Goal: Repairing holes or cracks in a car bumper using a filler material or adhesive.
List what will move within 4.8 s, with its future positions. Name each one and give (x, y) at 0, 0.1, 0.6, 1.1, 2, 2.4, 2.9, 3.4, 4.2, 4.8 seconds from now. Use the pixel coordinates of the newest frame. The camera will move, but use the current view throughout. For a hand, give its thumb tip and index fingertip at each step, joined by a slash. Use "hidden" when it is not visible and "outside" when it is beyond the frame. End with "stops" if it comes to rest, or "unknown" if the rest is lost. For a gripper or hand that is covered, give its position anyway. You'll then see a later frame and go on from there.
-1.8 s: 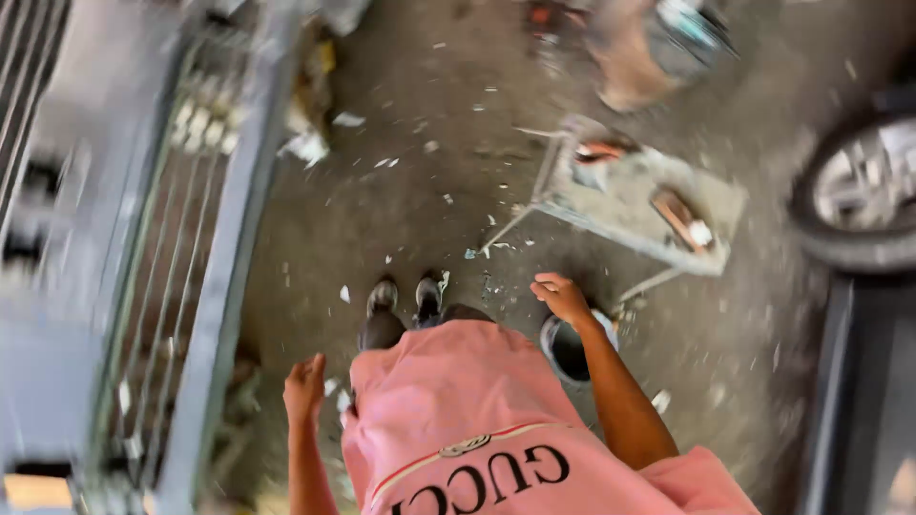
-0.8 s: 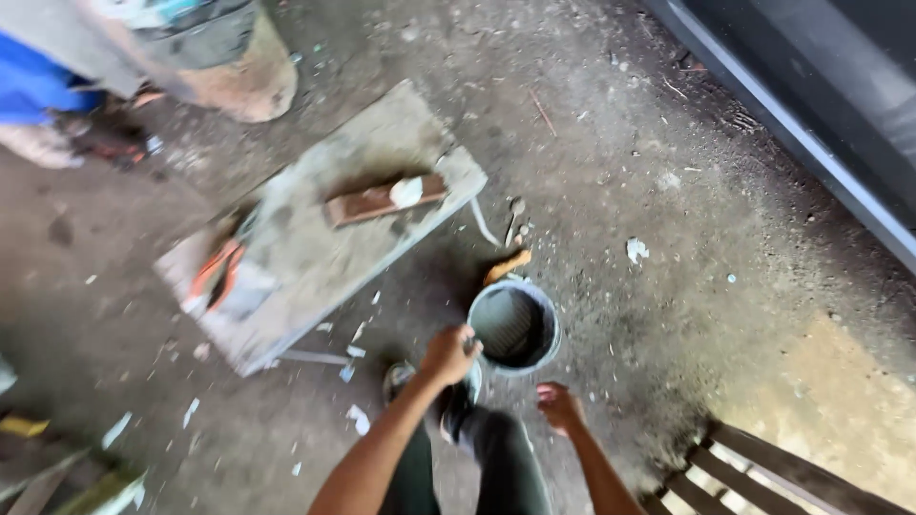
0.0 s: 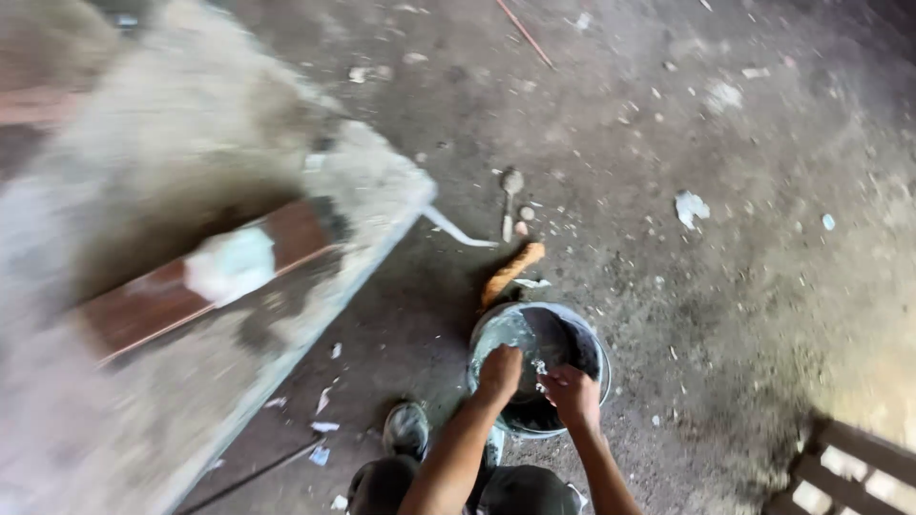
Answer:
white putty lump: (230, 265) (230, 265) (230, 265) (542, 153) (500, 292) outside outside outside outside outside
left hand: (516, 359)/(513, 364) (527, 368)/(523, 366) (445, 227)/(516, 241) (388, 154)/(506, 165) (497, 285)/(500, 235) outside outside outside outside outside
right hand: (541, 378)/(542, 377) (554, 388)/(555, 387) (553, 198)/(577, 129) (543, 163)/(529, 137) (516, 296)/(497, 255) outside outside unknown

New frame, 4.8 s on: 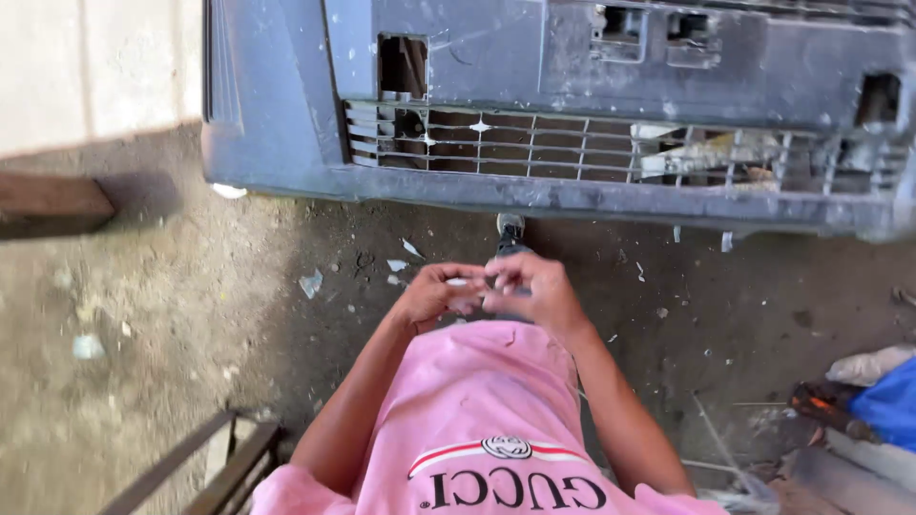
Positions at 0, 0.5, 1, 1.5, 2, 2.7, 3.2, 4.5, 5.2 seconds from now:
white putty lump: (461, 288) (430, 279) (432, 278) (431, 275) (432, 276) (431, 242) (420, 231) stops
left hand: (478, 284)/(485, 276) (445, 268)/(445, 265) (444, 265)/(444, 263) (444, 261)/(444, 259) (441, 261)/(442, 259) (433, 230)/(441, 231) (433, 226)/(437, 227) (435, 240)/(446, 241) (436, 239)/(440, 242)
right hand: (488, 304)/(489, 271) (480, 168)/(481, 160) (475, 173)/(480, 170) (484, 167)/(479, 165) (519, 140)/(484, 153) (448, 234)/(445, 199) (430, 226)/(433, 208) (449, 232)/(446, 225) (437, 230)/(437, 218)

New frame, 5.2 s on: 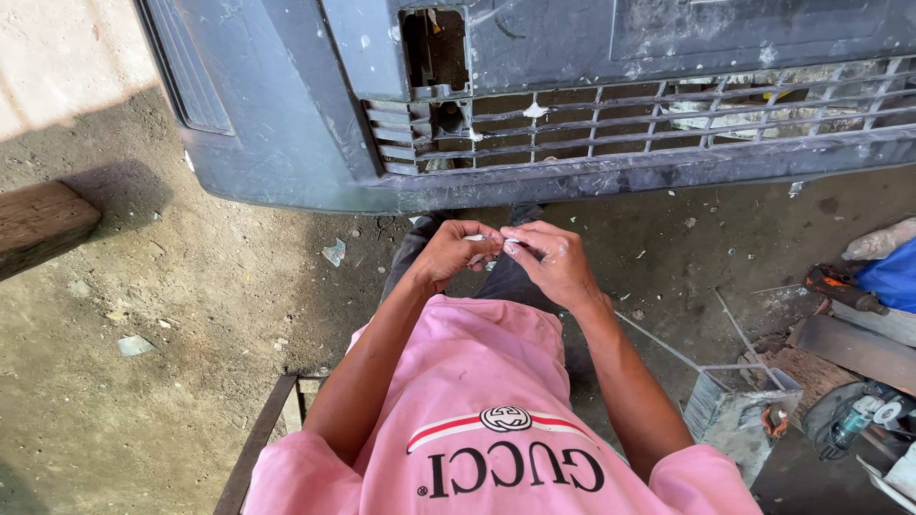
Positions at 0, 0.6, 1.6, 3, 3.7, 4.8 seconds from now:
white putty lump: (474, 242) (433, 246) (510, 192) (529, 188) stops
small white putty piece: (511, 242) (554, 166) (538, 153) (540, 153) (537, 153) (534, 147)
left hand: (498, 244)/(501, 245) (453, 235)/(456, 235) (526, 197)/(519, 160) (542, 199)/(528, 149) (538, 205)/(524, 150) (531, 207)/(525, 147)
right hand: (508, 246)/(504, 229) (556, 147)/(550, 145) (541, 151)/(545, 146) (547, 155)/(547, 147) (541, 178)/(543, 145) (536, 156)/(534, 135)

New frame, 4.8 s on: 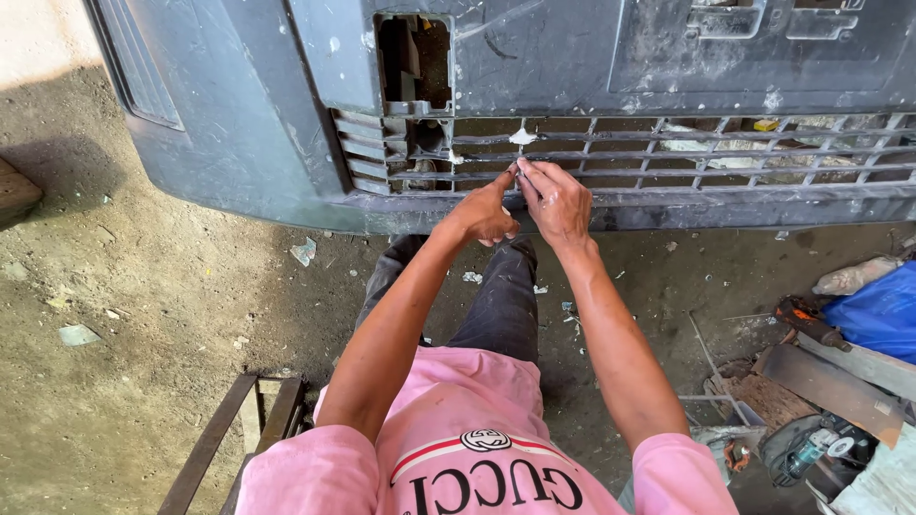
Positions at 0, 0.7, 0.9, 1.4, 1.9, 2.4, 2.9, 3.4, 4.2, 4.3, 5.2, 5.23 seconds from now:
white putty lump: (505, 213) (503, 215) (502, 216) (504, 211) (504, 213) (499, 213) (489, 188) (487, 219) hidden hidden hidden hidden
left hand: (511, 232)/(511, 164) (507, 231)/(507, 162) (508, 233)/(509, 164) (510, 232)/(507, 164) (506, 233)/(506, 163) (505, 222)/(506, 172) (500, 193)/(505, 176) (507, 221)/(511, 222) (504, 212)/(507, 173) (508, 211)/(507, 177) (509, 216)/(499, 162) (510, 218)/(499, 162)
right hand: (521, 179)/(521, 157) (523, 177)/(524, 161) (521, 179)/(523, 162) (520, 191)/(524, 164) (521, 184)/(531, 160) (520, 180)/(520, 168) (530, 194)/(526, 183) (511, 228)/(524, 228) (511, 209)/(518, 168) (515, 210)/(519, 168) (519, 201)/(519, 160) (520, 200)/(519, 160)

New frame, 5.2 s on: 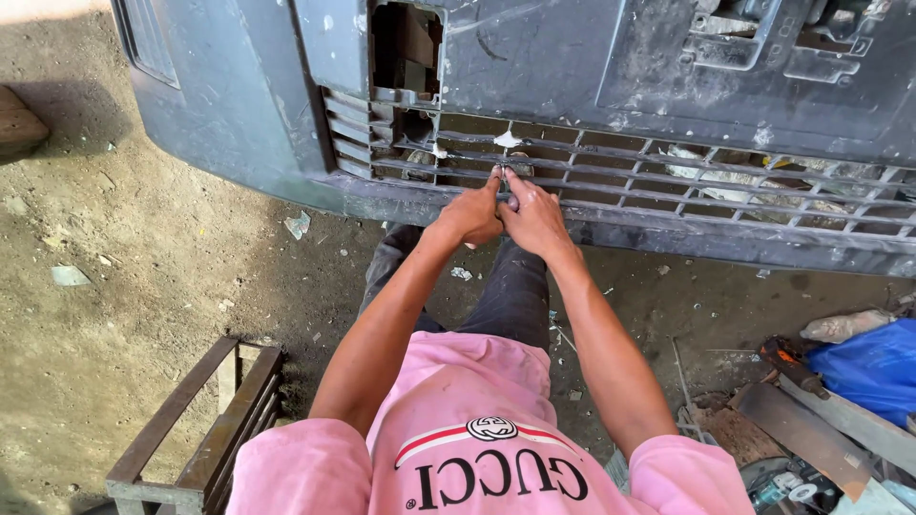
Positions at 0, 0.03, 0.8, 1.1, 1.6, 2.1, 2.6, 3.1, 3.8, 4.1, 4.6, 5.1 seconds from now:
left hand: (494, 219)/(491, 165) (494, 221)/(491, 166) (495, 234)/(492, 166) (494, 233)/(495, 166) (498, 230)/(496, 167) (498, 234)/(494, 166) (510, 233)/(499, 169) (496, 238)/(496, 170) (487, 226)/(496, 169) (488, 226)/(493, 168) (485, 224)/(487, 166) (492, 234)/(494, 170)
right hand: (505, 205)/(510, 165) (506, 205)/(510, 166) (510, 219)/(509, 175) (511, 222)/(510, 172) (510, 223)/(509, 173) (520, 217)/(522, 171) (515, 209)/(512, 173) (518, 211)/(520, 171) (516, 224)/(513, 180) (515, 220)/(506, 176) (511, 214)/(511, 167) (526, 233)/(536, 176)

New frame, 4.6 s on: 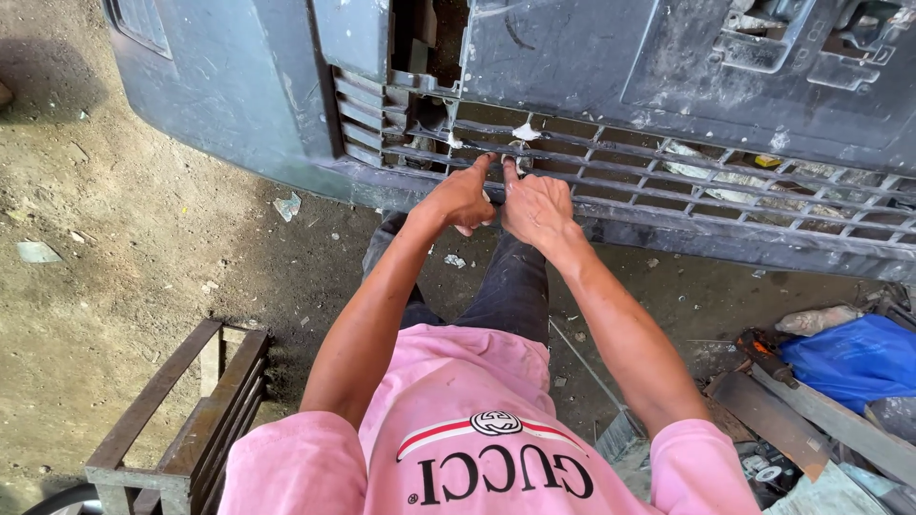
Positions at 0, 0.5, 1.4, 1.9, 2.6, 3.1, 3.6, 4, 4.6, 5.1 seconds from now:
left hand: (485, 216)/(489, 154) (493, 226)/(495, 160) (500, 236)/(498, 165) (480, 232)/(491, 163) (493, 232)/(496, 159) (492, 231)/(496, 156) stops
right hand: (511, 206)/(513, 157) (526, 226)/(539, 168) (511, 218)/(516, 171) (512, 233)/(518, 170) (512, 222)/(522, 163) (515, 221)/(528, 157) (517, 222)/(518, 159) (517, 222)/(518, 162) (517, 222)/(514, 161) (515, 221)/(526, 164)

